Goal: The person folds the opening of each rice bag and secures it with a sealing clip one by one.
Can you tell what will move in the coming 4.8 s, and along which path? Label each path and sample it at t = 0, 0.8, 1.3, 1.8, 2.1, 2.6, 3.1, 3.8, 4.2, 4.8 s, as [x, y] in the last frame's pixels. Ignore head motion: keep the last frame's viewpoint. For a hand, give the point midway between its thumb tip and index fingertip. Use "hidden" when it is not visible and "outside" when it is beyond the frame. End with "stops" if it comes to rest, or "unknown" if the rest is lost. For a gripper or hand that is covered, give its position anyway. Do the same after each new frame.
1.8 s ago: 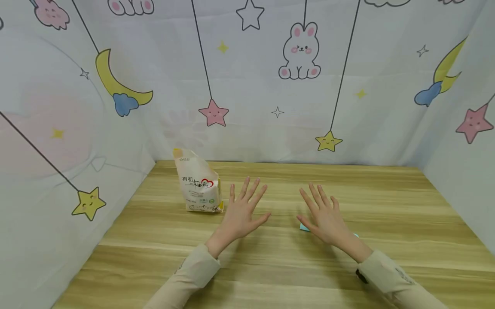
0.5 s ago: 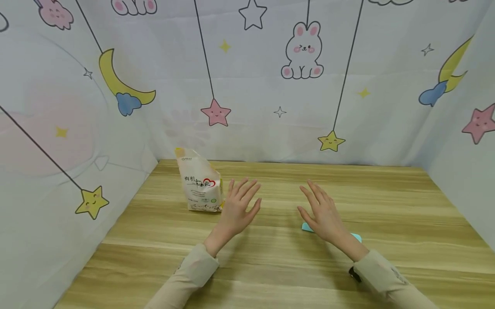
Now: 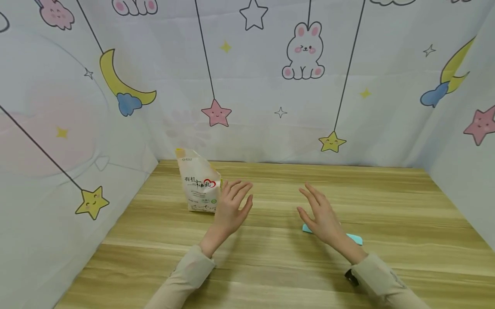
left hand: [248, 189] [232, 188] [224, 185] [218, 180] [214, 178] [210, 167] [205, 161] [203, 154] stops
right hand: [294, 198] [287, 199] [280, 197] [275, 193] [269, 191] [260, 187] [254, 185] [243, 184] [240, 181] [234, 176]

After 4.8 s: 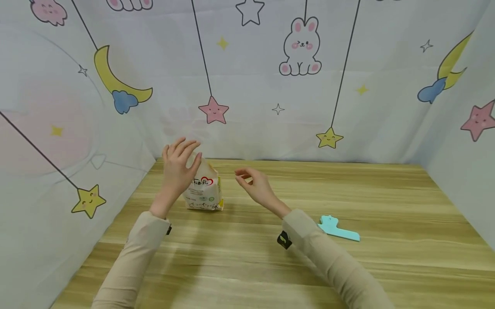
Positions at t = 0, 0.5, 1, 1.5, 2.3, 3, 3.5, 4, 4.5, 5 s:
left hand: [198, 149] [199, 150] [200, 153] [201, 157] [201, 160] [204, 158] [203, 158] [195, 157] [190, 155] [191, 153]
right hand: [231, 174] [223, 172] [217, 169] [214, 168] [211, 168] stops

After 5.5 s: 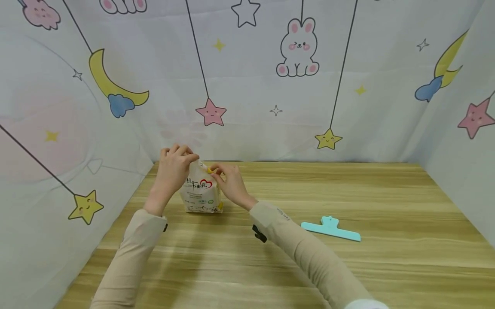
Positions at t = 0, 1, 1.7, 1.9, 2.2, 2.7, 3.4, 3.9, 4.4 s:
left hand: [190, 158] [201, 165] [201, 164] [201, 164] [198, 163] [196, 162] [189, 159] stops

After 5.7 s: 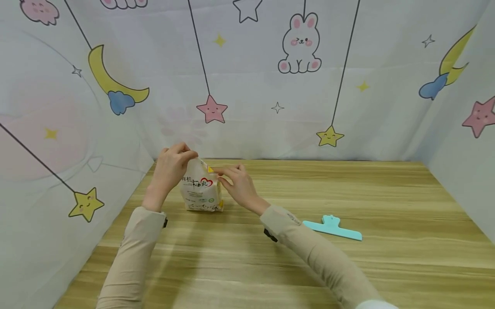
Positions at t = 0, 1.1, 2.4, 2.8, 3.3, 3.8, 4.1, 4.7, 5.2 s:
right hand: [212, 174] [229, 186] [254, 209] [264, 213] [279, 215] [294, 217] [301, 219] [310, 221] [313, 224]

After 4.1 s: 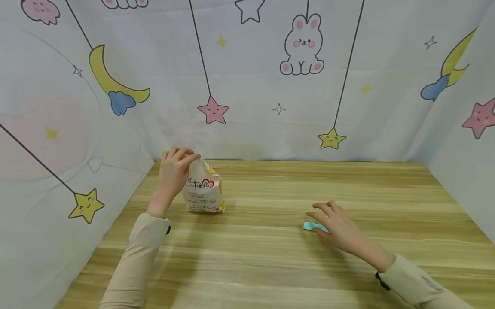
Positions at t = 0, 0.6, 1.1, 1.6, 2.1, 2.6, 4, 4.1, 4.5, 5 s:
right hand: [303, 220] [312, 223] [316, 225] [317, 225] [319, 226] [320, 226] [320, 227] [320, 226] [316, 223] [313, 219]

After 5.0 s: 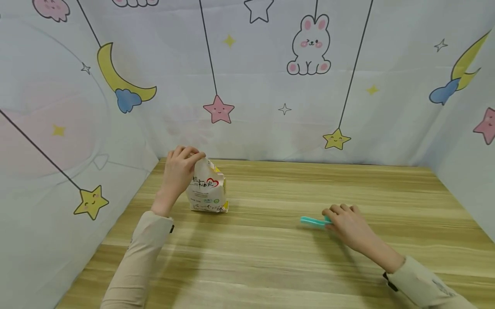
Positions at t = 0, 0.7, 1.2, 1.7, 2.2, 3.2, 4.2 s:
turquoise sealing clip: [325, 223] [316, 213] [309, 207] [298, 204] [289, 198] [270, 187] [256, 182]
right hand: [318, 220] [309, 210] [301, 204] [291, 199] [281, 191] [264, 183] [251, 176]

